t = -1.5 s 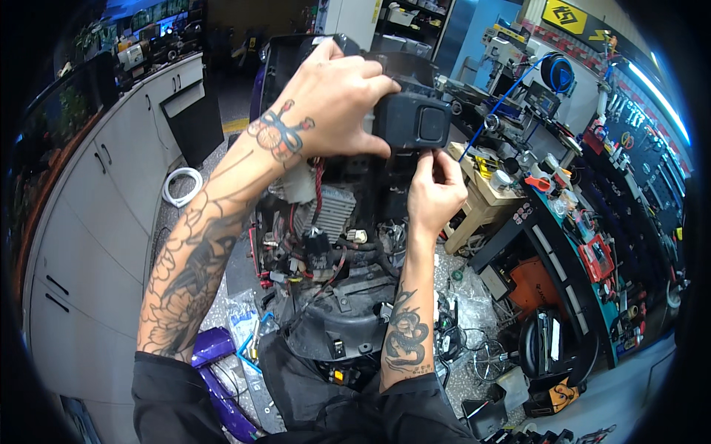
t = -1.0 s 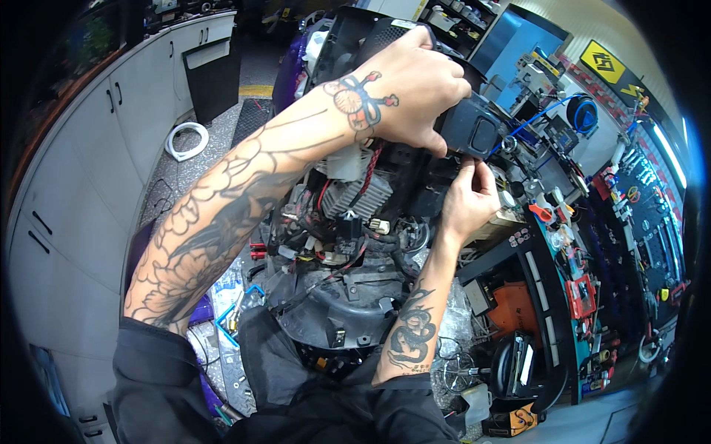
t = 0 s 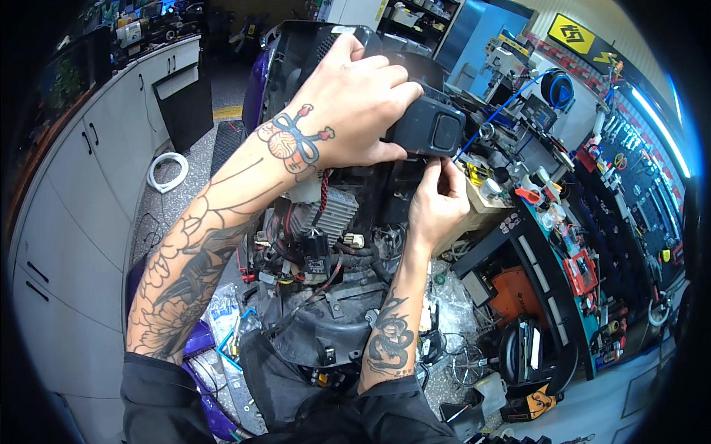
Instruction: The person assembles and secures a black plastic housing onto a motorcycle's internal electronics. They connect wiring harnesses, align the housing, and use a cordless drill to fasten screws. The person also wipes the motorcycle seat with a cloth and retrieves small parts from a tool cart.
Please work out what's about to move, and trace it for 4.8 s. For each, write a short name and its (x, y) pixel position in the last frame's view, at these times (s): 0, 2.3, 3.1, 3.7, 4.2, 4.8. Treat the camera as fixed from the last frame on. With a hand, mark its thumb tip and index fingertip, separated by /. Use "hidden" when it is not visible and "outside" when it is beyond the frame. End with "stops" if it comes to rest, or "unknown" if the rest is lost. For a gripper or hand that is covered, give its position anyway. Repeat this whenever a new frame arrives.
black plastic housing module: (428, 127) hidden (431, 185) stops
red and black cordless drill: hidden (405, 432) (504, 372) (474, 371) (461, 382) (468, 384)
small silver screw: hidden hidden (409, 349) (390, 337) (380, 342) hidden
left hand: (389, 149)/(411, 93) (407, 354)/(415, 307) (404, 345)/(414, 340) (368, 332)/(391, 320) (372, 336)/(380, 333) (300, 284)/(288, 270)
right hand: (436, 157)/(437, 157) outside (491, 368)/(508, 358) (453, 394)/(464, 367) (431, 399)/(444, 371) (480, 384)/(466, 371)

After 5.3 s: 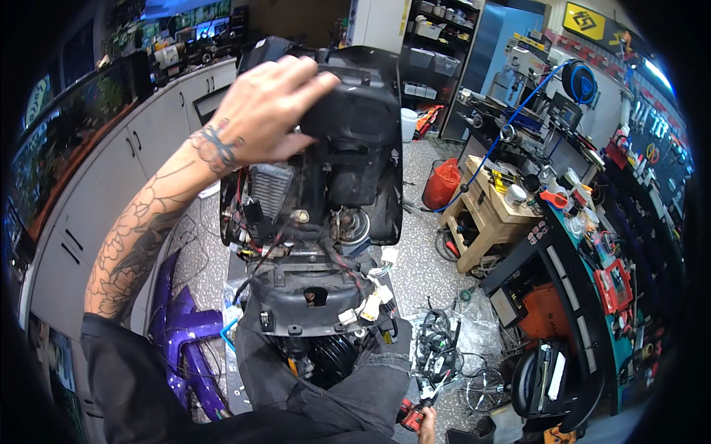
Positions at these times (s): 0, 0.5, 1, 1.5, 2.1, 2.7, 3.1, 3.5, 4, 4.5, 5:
black plastic housing module: (347, 111) (337, 97) (339, 104) (340, 110) (337, 106) (351, 103) (350, 103) (348, 104) stops
red and black cordless drill: (416, 414) (412, 406) hidden hidden hidden hidden (402, 403) stops
small black relay: hidden (257, 214) (257, 214) (257, 214) hidden hidden (303, 198) (309, 155) (301, 154) (311, 154) (318, 156)
left hand: (303, 133)/(327, 78) (286, 122)/(310, 68) (295, 131)/(308, 79) (299, 136)/(313, 79) (299, 134)/(314, 79) (231, 232)/(260, 202) (278, 219)/(272, 184) (304, 176)/(285, 150) (301, 172)/(284, 145) (310, 169)/(290, 153) (324, 166)/(296, 165)
right hand: (420, 411)/(416, 407) (413, 399)/(417, 393) (428, 372)/(445, 353) (387, 96)/(388, 96) (373, 95)/(360, 93) (385, 85)/(365, 94) stops

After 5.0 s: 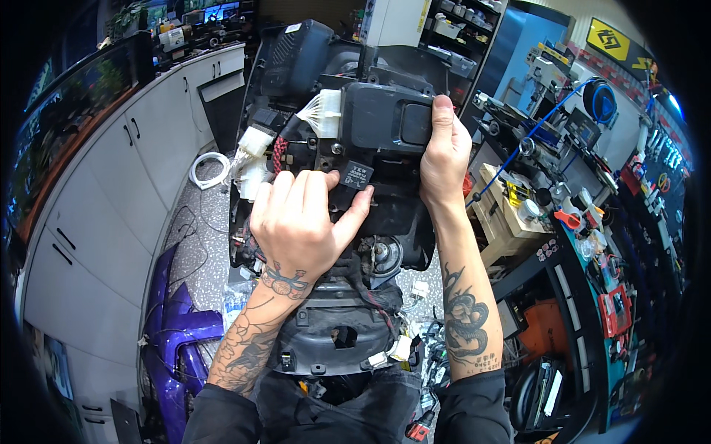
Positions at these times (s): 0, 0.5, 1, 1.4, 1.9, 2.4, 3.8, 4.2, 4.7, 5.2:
black plastic housing module: (389, 120) (396, 116) (403, 118) (402, 118) (401, 119) (389, 119) (383, 129) (387, 134) stops
small black relay: (354, 179) (353, 176) (355, 177) (336, 181) (291, 156) outside hidden hidden hidden hidden
left hand: (361, 192)/(327, 189) (355, 193)/(328, 176) (352, 195)/(331, 171) (337, 203)/(315, 176) (269, 196)/(243, 135) outside/(267, 2) (373, 47)/(377, 45) (372, 66)/(377, 67) (364, 78)/(373, 74) (366, 70)/(366, 63)
right hand: (437, 100)/(409, 108) (444, 101)/(412, 108) (451, 102)/(415, 105) (448, 105)/(415, 106) (445, 103)/(414, 106) (439, 103)/(414, 119) (429, 111)/(409, 111) (435, 115)/(414, 110) stops

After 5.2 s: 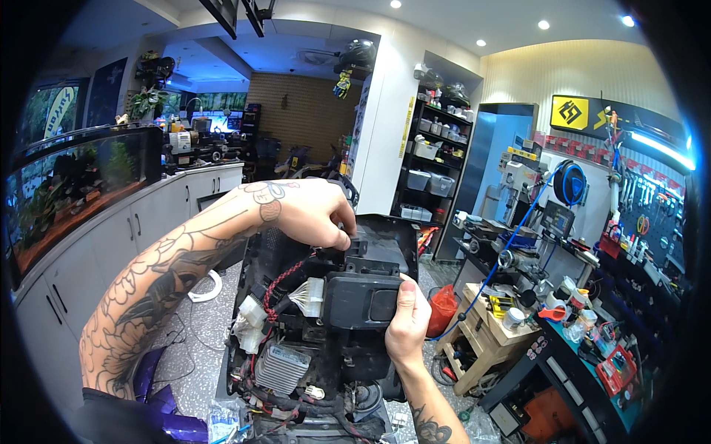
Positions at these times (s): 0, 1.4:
black plastic housing module: (363, 302) (380, 396)
left hand: (344, 246)/(346, 234) (317, 297)/(322, 271)
right hand: (404, 282)/(389, 274) (414, 401)/(417, 375)

